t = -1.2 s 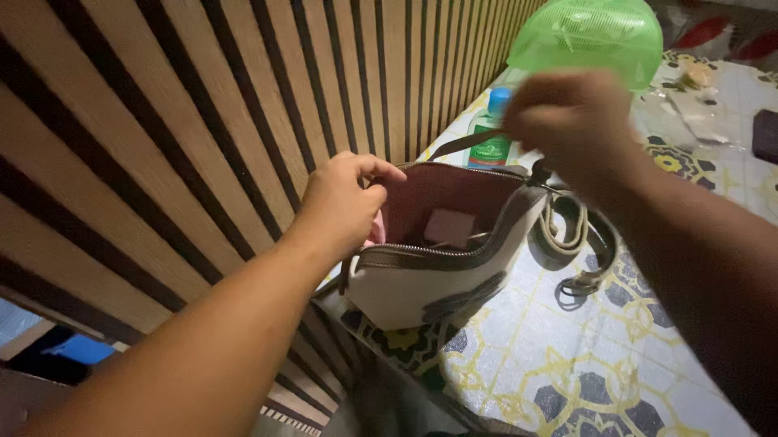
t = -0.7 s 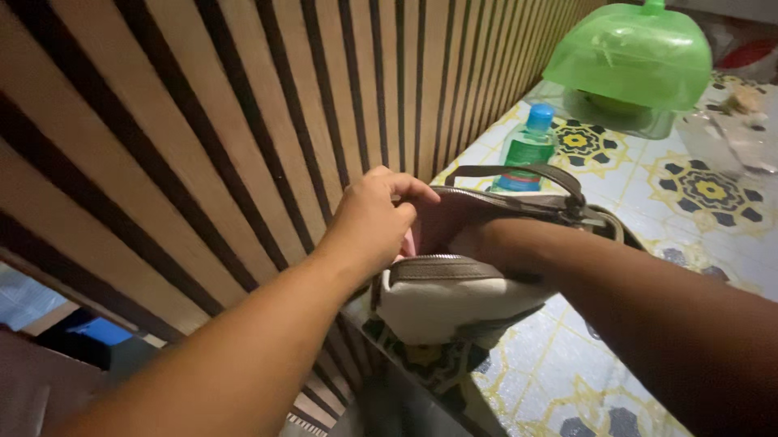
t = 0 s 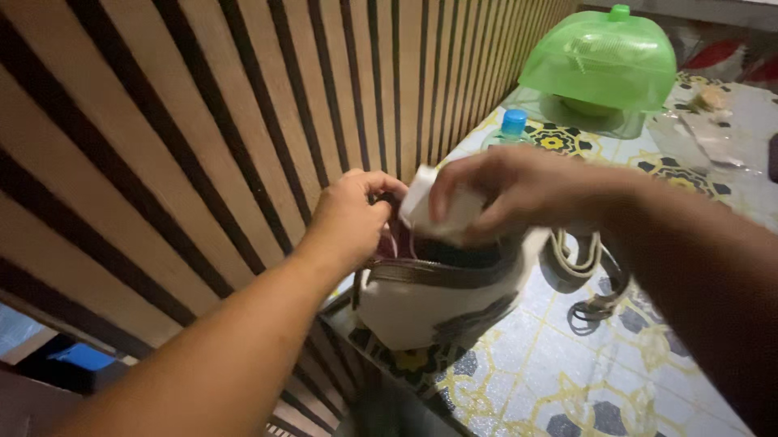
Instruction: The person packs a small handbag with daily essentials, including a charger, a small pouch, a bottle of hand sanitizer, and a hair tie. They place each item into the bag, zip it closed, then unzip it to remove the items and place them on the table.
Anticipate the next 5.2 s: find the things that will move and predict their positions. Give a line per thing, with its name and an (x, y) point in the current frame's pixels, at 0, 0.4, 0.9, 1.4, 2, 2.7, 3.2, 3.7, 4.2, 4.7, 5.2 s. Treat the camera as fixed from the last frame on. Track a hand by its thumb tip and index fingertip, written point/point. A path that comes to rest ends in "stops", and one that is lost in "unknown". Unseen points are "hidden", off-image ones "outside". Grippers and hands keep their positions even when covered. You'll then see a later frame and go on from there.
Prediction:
cream handbag with brown trim: (444, 282) (446, 269) (448, 267) (441, 275) (447, 273) (448, 268) (449, 263) (456, 275) (453, 281) (455, 269) (451, 273)
white charger with cable: (435, 206) (631, 72) (558, 245) (573, 237) (573, 237) (573, 237) (573, 237) (573, 237) (573, 237) (573, 237) hidden
black quilted wallet: hidden hidden hidden hidden hidden (619, 173) (581, 229) stops
dark green tube with white label: hidden hidden hidden hidden hidden hidden hidden hidden hidden (599, 81) (562, 214)
left hand: (384, 207)/(405, 197) (380, 208)/(402, 195) (382, 209)/(404, 195) (389, 213)/(410, 199) (387, 220)/(414, 211) (388, 212)/(416, 199) (402, 218)/(425, 209) (415, 240)/(445, 219) (400, 236)/(433, 220) (394, 225)/(426, 207) (393, 226)/(425, 206)
right hand: (466, 244)/(439, 220) (639, 111)/(628, 82) (544, 256)/(528, 227) (453, 243)/(438, 237) (440, 262)/(423, 261) (641, 166)/(644, 183) (570, 156)/(553, 147) (487, 309)/(483, 308) (443, 279)/(432, 264) (625, 129)/(643, 100) (555, 230)/(557, 208)

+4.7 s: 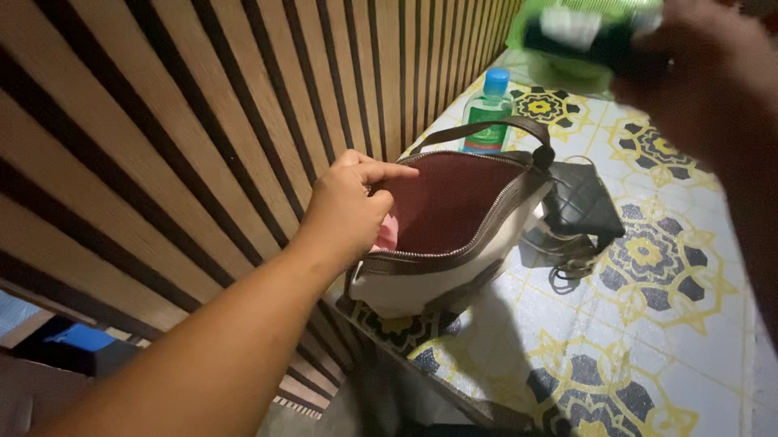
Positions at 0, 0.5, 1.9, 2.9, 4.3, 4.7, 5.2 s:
cream handbag with brown trim: (444, 240) (440, 245) (436, 256) (440, 246) (458, 259) (447, 247) (453, 244)
dark green tube with white label: (596, 36) (555, 183) hidden hidden hidden hidden hidden
pink bottle with red cap: hidden hidden (422, 190) (553, 245) (566, 243) stops
slim gold tube: hidden hidden hidden hidden hidden (501, 110) (581, 187)
left hand: (380, 197)/(413, 177) (379, 199)/(412, 177) (382, 205)/(414, 190) (376, 202)/(411, 187) (392, 222)/(424, 187) stops
right hand: (621, 89)/(641, 57) (547, 199)/(550, 176) (461, 202)/(452, 191) (555, 248)/(557, 218) (428, 269)/(422, 271) (554, 98)/(530, 93) (603, 213)/(599, 201)

